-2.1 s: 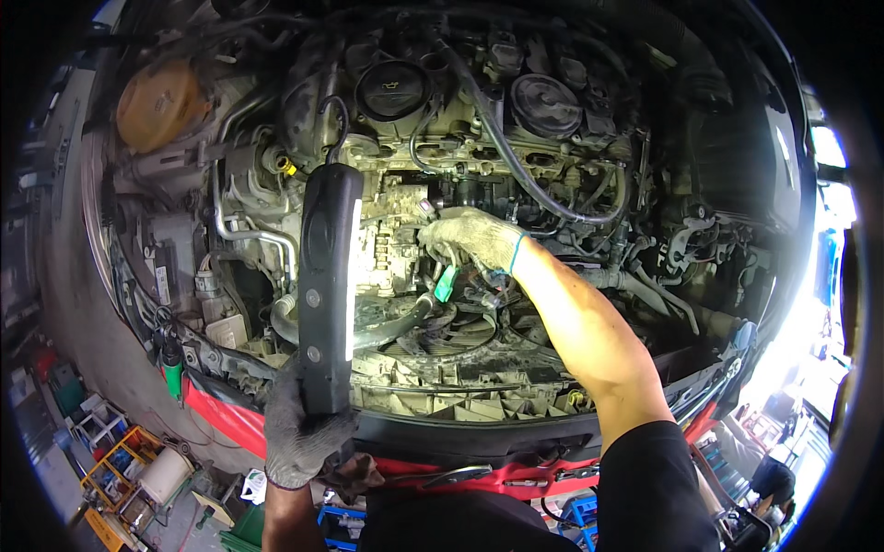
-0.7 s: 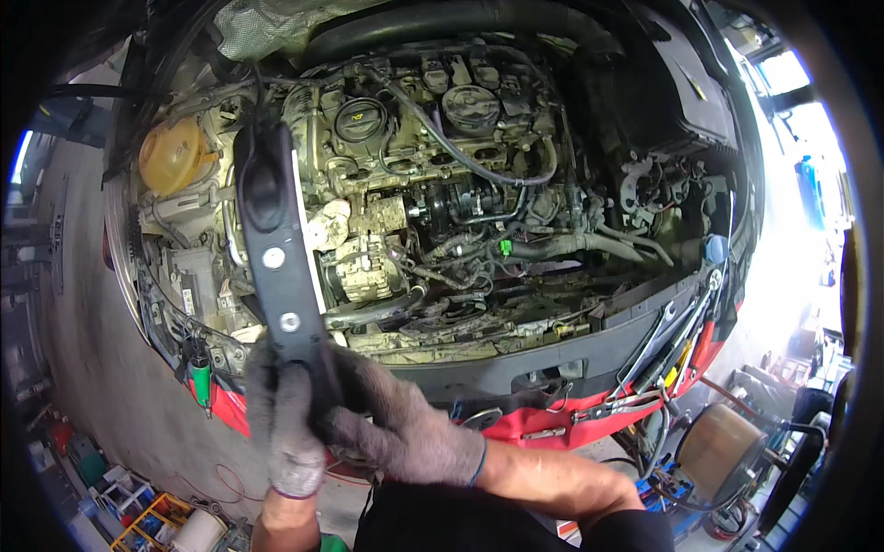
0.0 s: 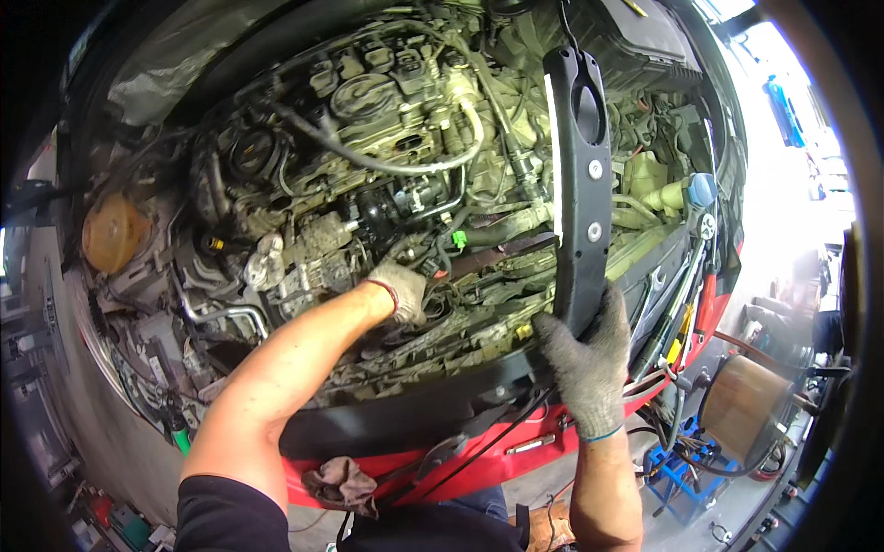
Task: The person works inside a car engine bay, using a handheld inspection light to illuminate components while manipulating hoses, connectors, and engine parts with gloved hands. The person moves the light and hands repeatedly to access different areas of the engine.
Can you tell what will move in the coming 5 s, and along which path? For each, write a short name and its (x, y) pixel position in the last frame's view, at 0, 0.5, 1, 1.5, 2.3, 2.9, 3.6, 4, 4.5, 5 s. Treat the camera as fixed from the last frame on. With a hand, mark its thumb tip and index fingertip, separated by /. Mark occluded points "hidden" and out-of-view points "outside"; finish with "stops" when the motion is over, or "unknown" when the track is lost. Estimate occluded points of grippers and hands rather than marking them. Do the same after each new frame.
black LED inspection light: (583, 210) (599, 218) (595, 215) (608, 221) (619, 226) (627, 216) (631, 223) (660, 228) (674, 229) (664, 239)
wiring harness with connectors: (409, 276) (411, 276) (415, 270) (427, 270) (427, 264) (434, 262) (433, 259) (434, 253) stops
left hand: (420, 319)/(404, 295) (366, 310)/(371, 302) (459, 255)/(432, 253) (457, 266)/(438, 243) (449, 248)/(430, 237) (468, 239)/(436, 251) (457, 233)/(438, 245) (455, 235)/(424, 237) (453, 225)/(430, 233) (451, 195)/(435, 174)
right hand: (545, 319)/(579, 286) (537, 326)/(573, 291) (535, 335)/(575, 290) (536, 346)/(575, 298) (539, 351)/(571, 309) (548, 348)/(582, 296) (545, 357)/(581, 304) (536, 356)/(578, 314) (547, 344)/(572, 321) (524, 370)/(567, 318)

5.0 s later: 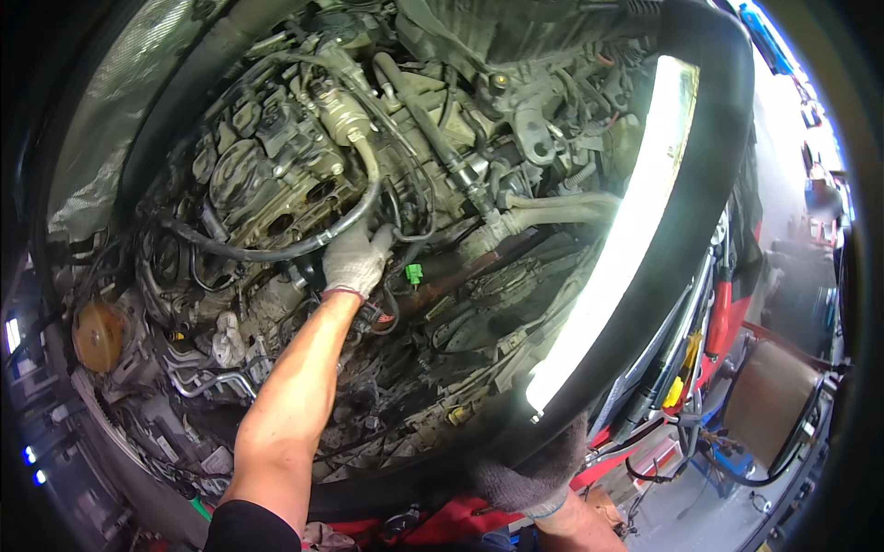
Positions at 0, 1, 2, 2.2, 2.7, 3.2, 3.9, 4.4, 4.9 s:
black LED inspection light: (652, 269) (649, 274) (618, 263) (612, 265) (665, 286) (696, 304) (697, 284) (698, 297) (700, 302)
wiring harness with connectors: (376, 310) (376, 310) (376, 310) (376, 310) (376, 310) (376, 310) (363, 317) (355, 317) (349, 328)
left hand: (392, 230)/(374, 207) (413, 222)/(404, 204) (388, 224)/(381, 209) (393, 223)/(387, 210) (403, 217)/(379, 200) (396, 214)/(377, 199) (415, 311)/(401, 296) (357, 313)/(372, 285) (362, 298)/(356, 292)
right hand: (458, 462)/(510, 399) (457, 466)/(522, 404) (461, 473)/(511, 392) (459, 472)/(516, 389) (461, 470)/(498, 402) (463, 475)/(491, 424) (479, 454)/(544, 379) (485, 444)/(536, 380) (494, 427)/(555, 363)

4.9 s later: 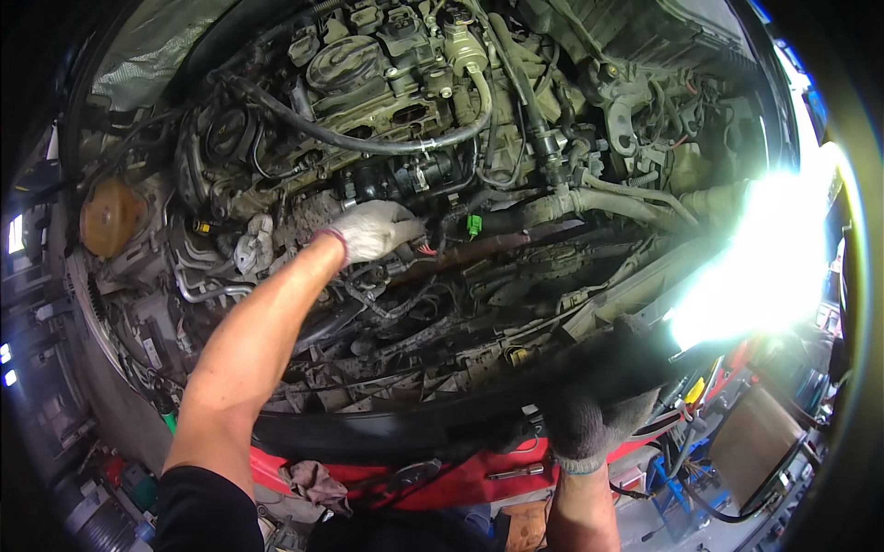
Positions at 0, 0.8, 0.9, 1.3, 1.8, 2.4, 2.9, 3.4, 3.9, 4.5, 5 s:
black LED inspection light: (753, 283) (757, 286) (757, 295) (745, 314) (744, 319) (764, 323) (719, 300) (741, 288) (740, 289) (747, 259) (722, 260)
wiring harness with connectors: (403, 251) (422, 247) (421, 249) (424, 246) (427, 246) (430, 248) (417, 262) (416, 251) (417, 251) (444, 256) (447, 250)
left hand: (415, 230)/(406, 225) (461, 281)/(462, 257) (459, 291)/(462, 271) (412, 218)/(413, 210) (431, 234)/(433, 223) (419, 235)/(430, 225) (421, 252)/(427, 234) (429, 238)/(441, 224) (413, 235)/(416, 220) (445, 234)/(442, 223) (439, 220)/(435, 210)
right hand: (555, 372)/(620, 319) (552, 373)/(587, 354) (551, 378)/(585, 347) (552, 377)/(597, 340) (553, 384)/(597, 337) (552, 380)/(592, 329) (582, 370)/(649, 308) (560, 381)/(637, 318) (555, 385)/(629, 326) (582, 371)/(663, 327) (563, 362)/(639, 313)

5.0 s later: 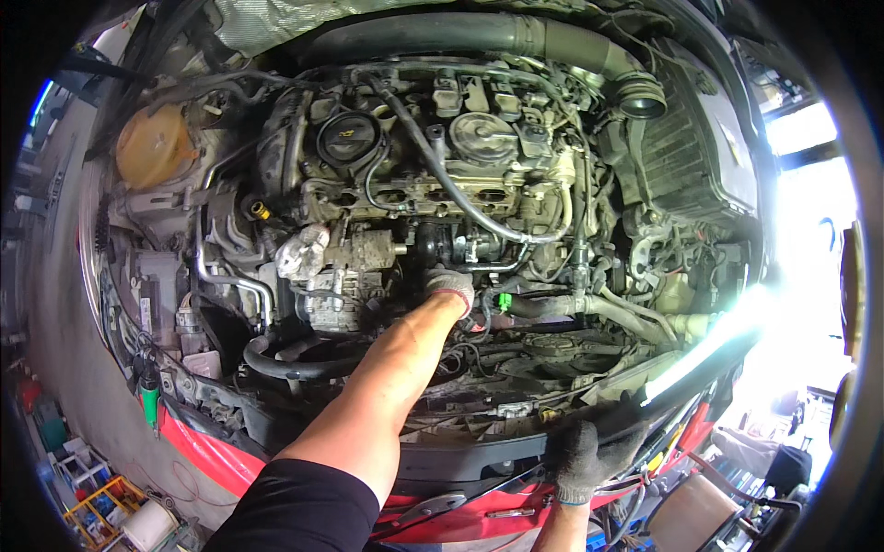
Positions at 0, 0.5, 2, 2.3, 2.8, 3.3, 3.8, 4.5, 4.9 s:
black LED inspection light: (698, 366) (696, 366) (244, 327) (260, 328) (262, 325) (289, 333) (294, 336) (265, 341) (266, 340)
wiring harness with connectors: (466, 317) (449, 313) (436, 312) (432, 310) (433, 314) (443, 305) (439, 315) (439, 313) (453, 317)
left hand: (456, 286)/(453, 276) (443, 285)/(440, 282) (268, 403)/(284, 388) (271, 410)/(285, 393) (262, 414)/(280, 397) (298, 423)/(303, 401) (295, 426)/(301, 410) (274, 431)/(281, 411) (281, 431)/(291, 405)
right hand: (582, 422)/(632, 396) (564, 428)/(620, 397) (452, 300)/(454, 287) (440, 295)/(448, 294) (433, 297)/(453, 290) (455, 299)/(464, 292) (446, 306)/(459, 307) (445, 310)/(447, 317) (468, 309)/(475, 307)

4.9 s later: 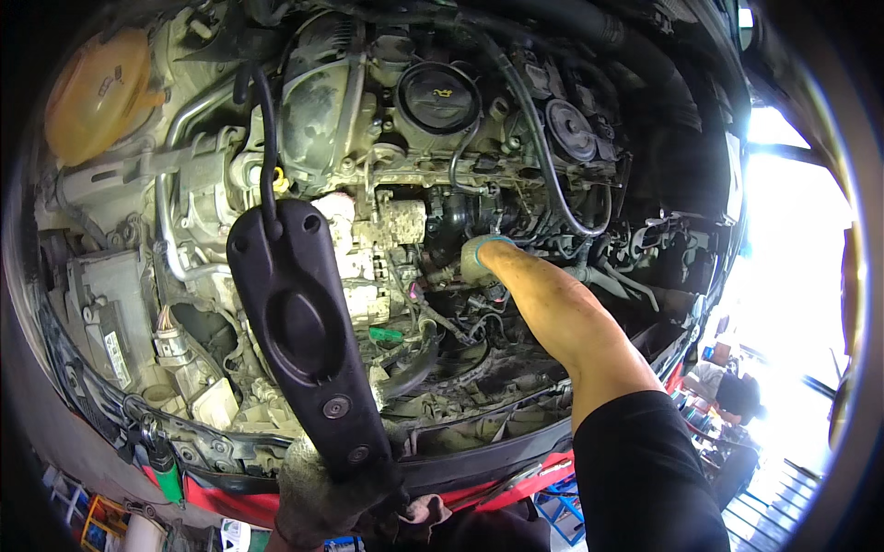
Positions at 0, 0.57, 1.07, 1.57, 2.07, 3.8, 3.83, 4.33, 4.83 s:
black LED inspection light: (318, 366) (314, 358) (321, 357) (312, 358) (313, 356) (290, 359) (290, 360) (291, 355) (304, 354)
wiring harness with connectors: (456, 283) (458, 275) (450, 275) (440, 274) (453, 271) stops
left hand: (392, 475)/(374, 436) (393, 455)/(384, 428) (390, 448)/(376, 424) (384, 447)/(374, 428) (393, 450)/(385, 425) (371, 439)/(363, 417) (367, 437)/(360, 416) (352, 426)/(336, 402) (367, 427)/(358, 410)
right hand: (473, 275)/(476, 272) (480, 304)/(478, 272) (463, 297)/(462, 280) (447, 298)/(448, 288) (465, 296)/(466, 293) (465, 297)/(459, 279) (464, 301)/(458, 280) (454, 291)/(453, 285) (456, 280)/(452, 273)

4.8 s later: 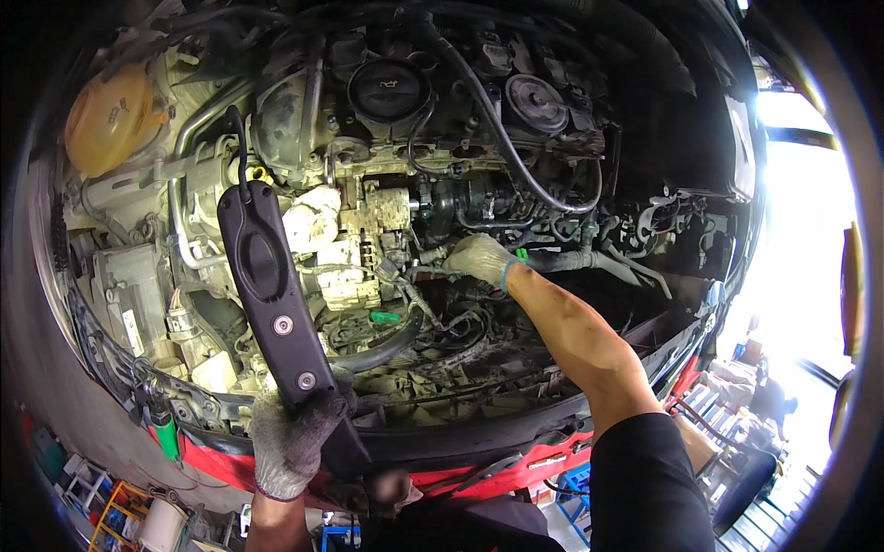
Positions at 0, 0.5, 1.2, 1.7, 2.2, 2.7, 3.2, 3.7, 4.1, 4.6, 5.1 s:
black LED inspection light: (282, 326) (290, 326) (308, 332) (304, 327) (303, 327) (303, 322) (296, 322) (303, 323) (300, 323) (297, 323) (302, 329)
wiring harness with connectors: (450, 262) (451, 262) (445, 261) (455, 259) (440, 263) (440, 262) (452, 266) (450, 265) (447, 269) (448, 282) (444, 268)
left hand: (332, 395)/(330, 381) (340, 395)/(335, 380) (353, 404)/(348, 386) (349, 397)/(343, 379) (351, 399)/(345, 383) (352, 398)/(348, 389) (342, 395)/(331, 370) (344, 393)/(337, 372) (345, 393)/(337, 376) (333, 386)/(333, 374) (333, 379)/(329, 372)
right hand: (456, 267)/(453, 260) (459, 263)/(462, 262) (458, 263)/(465, 253) (462, 239)/(464, 232) (420, 226)/(432, 239) (420, 218)/(431, 224) (441, 270)/(454, 254) (439, 253)/(450, 215) (435, 243)/(444, 283) (421, 313)/(443, 282) (419, 235)/(437, 223)

